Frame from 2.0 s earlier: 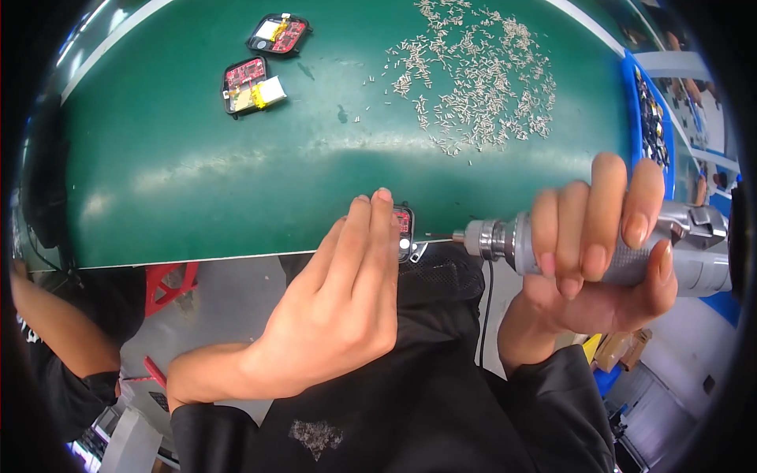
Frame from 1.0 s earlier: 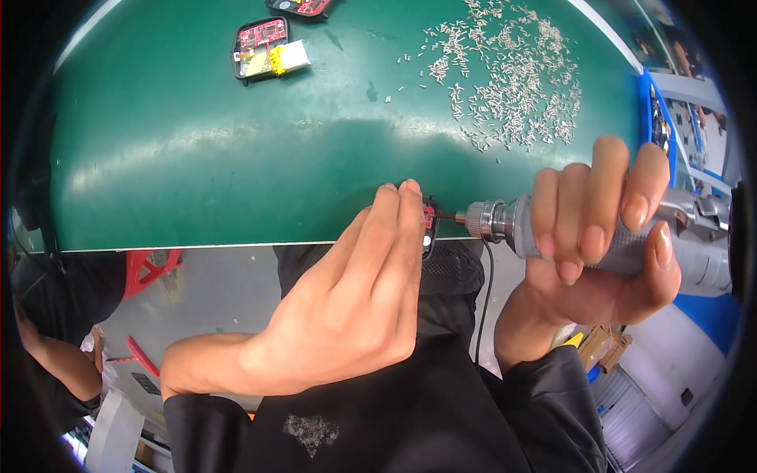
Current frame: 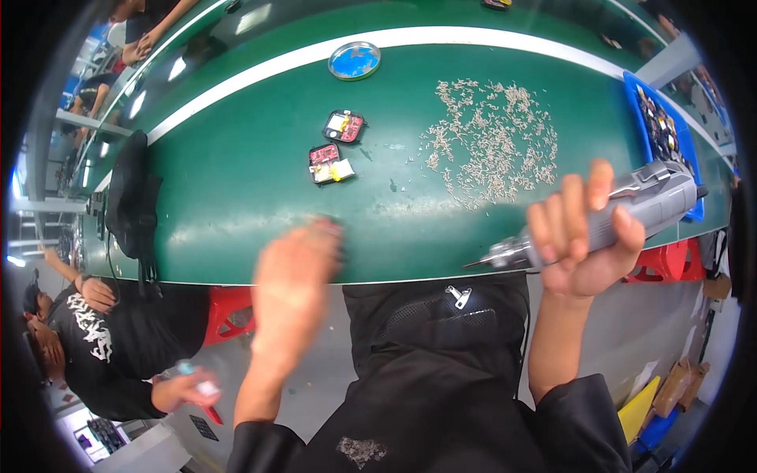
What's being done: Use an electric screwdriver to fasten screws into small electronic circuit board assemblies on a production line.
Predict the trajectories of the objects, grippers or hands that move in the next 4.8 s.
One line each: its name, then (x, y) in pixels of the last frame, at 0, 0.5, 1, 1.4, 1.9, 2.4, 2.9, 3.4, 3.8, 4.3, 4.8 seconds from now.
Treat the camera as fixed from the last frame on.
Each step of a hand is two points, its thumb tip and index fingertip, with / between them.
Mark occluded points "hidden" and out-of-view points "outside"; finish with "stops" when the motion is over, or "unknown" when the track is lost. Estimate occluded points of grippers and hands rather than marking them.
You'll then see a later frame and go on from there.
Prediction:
gray electric screwdriver: (597, 222) (594, 237) (595, 240) (594, 239) (593, 239) (592, 239) (591, 240) (592, 241) (593, 242) (568, 297) (574, 303)
red circuit board in black case: (331, 242) (156, 195) stops
left hand: (316, 265)/(316, 230) (383, 202)/(391, 186) (380, 196)/(389, 182) (383, 196)/(394, 183) (382, 200)/(396, 181) (383, 196)/(399, 177) (388, 175)/(391, 162) (390, 171)/(397, 162) (381, 224)/(369, 229) (434, 292)/(439, 315) (441, 297)/(446, 320)
right hand: (623, 217)/(594, 207) (613, 221)/(600, 218) stops

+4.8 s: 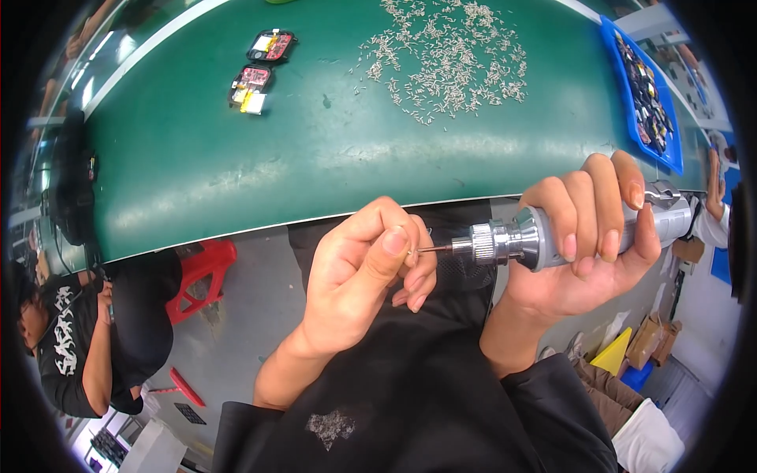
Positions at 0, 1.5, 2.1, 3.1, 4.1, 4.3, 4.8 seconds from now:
gray electric screwdriver: (574, 233) (573, 233) (581, 234) (568, 165) (510, 209) (476, 226) (575, 181)
red circuit board in black case: hidden hidden hidden outside (378, 158) (384, 162) (390, 160)
tiny silver screw: (415, 251) (424, 249) (401, 248) (442, 183) (367, 262) (380, 248) (412, 212)
left hand: (394, 227)/(404, 260) (412, 228)/(421, 256) (392, 230)/(399, 247) outside (348, 191)/(363, 150) (358, 190)/(373, 153) (365, 213)/(375, 171)
right hand: (656, 215)/(638, 200) (649, 216)/(631, 199) (634, 222)/(620, 210) (585, 146)/(573, 143) (529, 196)/(508, 193) (464, 216)/(446, 210) (634, 163)/(601, 167)

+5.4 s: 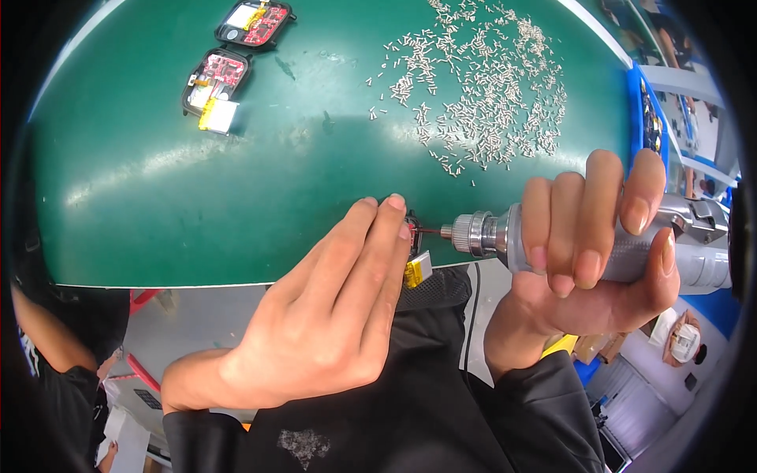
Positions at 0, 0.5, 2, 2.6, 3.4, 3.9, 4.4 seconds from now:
gray electric screwdriver: (597, 242) (595, 251) (594, 221) (593, 241) (617, 322) (610, 289) (581, 235)
red circuit board in black case: (409, 242) (409, 244) (39, 148) stops
tiny silver screw: hidden hidden hidden hidden (455, 318) (452, 283) (445, 250)
left hand: (369, 272)/(387, 231) (364, 272)/(386, 231) (332, 104)/(355, 66) (445, 211)/(460, 202) (451, 314)/(451, 321) (440, 283)/(440, 286) outside
right hand: (680, 242)/(644, 223) (658, 258)/(612, 250) (622, 214)/(614, 205) (612, 225)/(603, 219) (665, 310)/(658, 305) (656, 278)/(647, 273) (607, 222)/(594, 216)

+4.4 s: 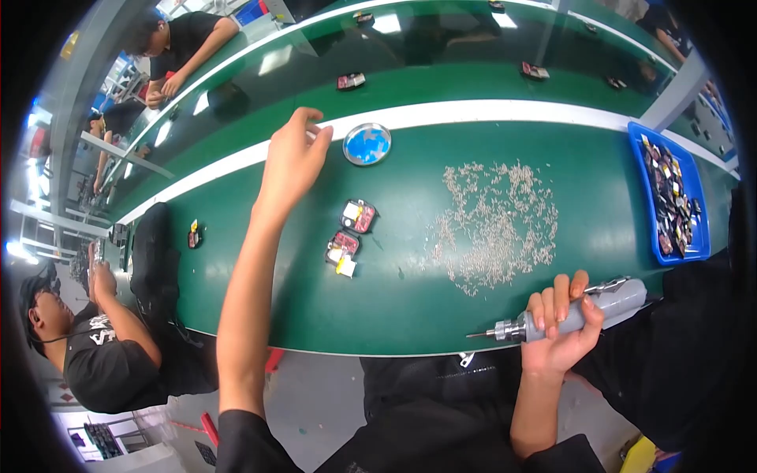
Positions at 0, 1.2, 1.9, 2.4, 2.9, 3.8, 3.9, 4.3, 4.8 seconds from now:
gray electric screwdriver: (571, 313) (496, 363) (522, 335) (495, 313) (471, 311) (594, 312) (595, 311) (594, 318) (562, 361)
red circuit board in black case: (350, 82) (425, 330) (423, 329) (414, 325) (413, 331) (222, 271) (222, 271) (222, 271) hidden
tiny silver screw: (470, 336) hidden (431, 333) (420, 321) hidden hidden hidden hidden hidden
left hand: (333, 131)/(320, 118) (406, 338)/(424, 315) (408, 353)/(420, 326) (414, 344)/(423, 326) (411, 363)/(422, 328) (407, 264)/(416, 252) (407, 264)/(419, 253) (402, 289)/(403, 288) (443, 363)/(449, 372)
right hand: (593, 297)/(580, 296) (498, 358)/(486, 355) (569, 327)/(545, 319) (524, 295)/(509, 296) (444, 324)/(443, 314) (610, 300)/(599, 293) (611, 300)/(600, 293) (610, 305)/(599, 298) (611, 344)/(599, 336)

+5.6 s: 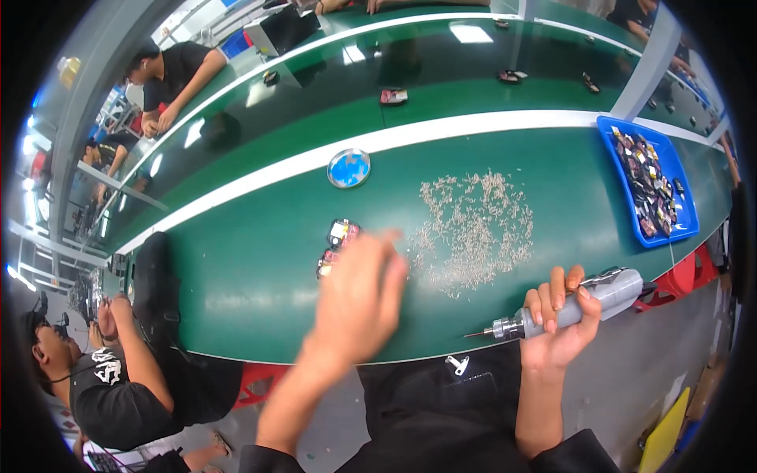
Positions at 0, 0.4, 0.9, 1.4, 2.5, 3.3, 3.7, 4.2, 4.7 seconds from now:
gray electric screwdriver: (570, 307) (566, 302) (563, 306) (487, 351) (481, 295) (535, 269) (572, 294) (573, 297) (564, 326)
red circuit board in black case: (394, 96) (383, 96) (415, 297) (408, 327) (419, 327) (364, 325) (203, 283) stops
tiny silver screw: (466, 336) (466, 338) hidden hidden (408, 318) hidden hidden hidden hidden
left hand: (397, 255)/(396, 234) (381, 106)/(368, 93) (383, 321)/(403, 278) (399, 341)/(408, 314) (407, 352)/(409, 325) (343, 340)/(338, 309) (387, 292)/(392, 272) (388, 275)/(391, 270) (435, 346)/(434, 344)
right hand: (587, 287)/(574, 287) (572, 286)/(560, 287) (576, 288)/(563, 290) (483, 345)/(472, 340) (510, 267)/(486, 267) (559, 249)/(539, 240) (594, 273)/(579, 270) (590, 278)/(577, 275) (601, 299)/(588, 291)

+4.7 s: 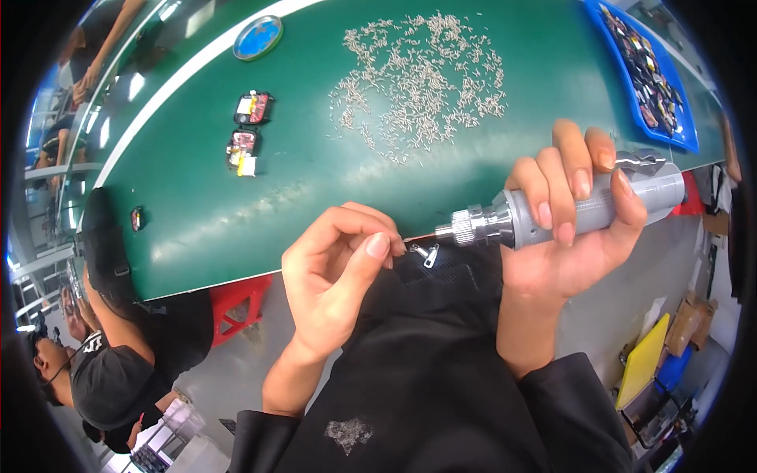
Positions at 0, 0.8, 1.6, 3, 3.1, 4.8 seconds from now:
gray electric screwdriver: (568, 209) (553, 220) (574, 169) (447, 248) (442, 251) (401, 183)
red circuit board in black case: outside outside outside (330, 207) (332, 208) (358, 233)
tiny silver screw: (400, 241) (393, 252) (423, 200) (313, 316) (314, 317) hidden
left hand: (381, 235)/(380, 233) (384, 247)/(393, 251) (407, 180)/(408, 141) (324, 232)/(330, 195) (326, 234)/(333, 198) (346, 255)/(347, 224)
right hand: (622, 176)/(602, 161) (629, 191)/(607, 177) (603, 156)/(583, 148) (452, 246)/(434, 248) (440, 245)/(423, 247) (434, 135)/(402, 145)

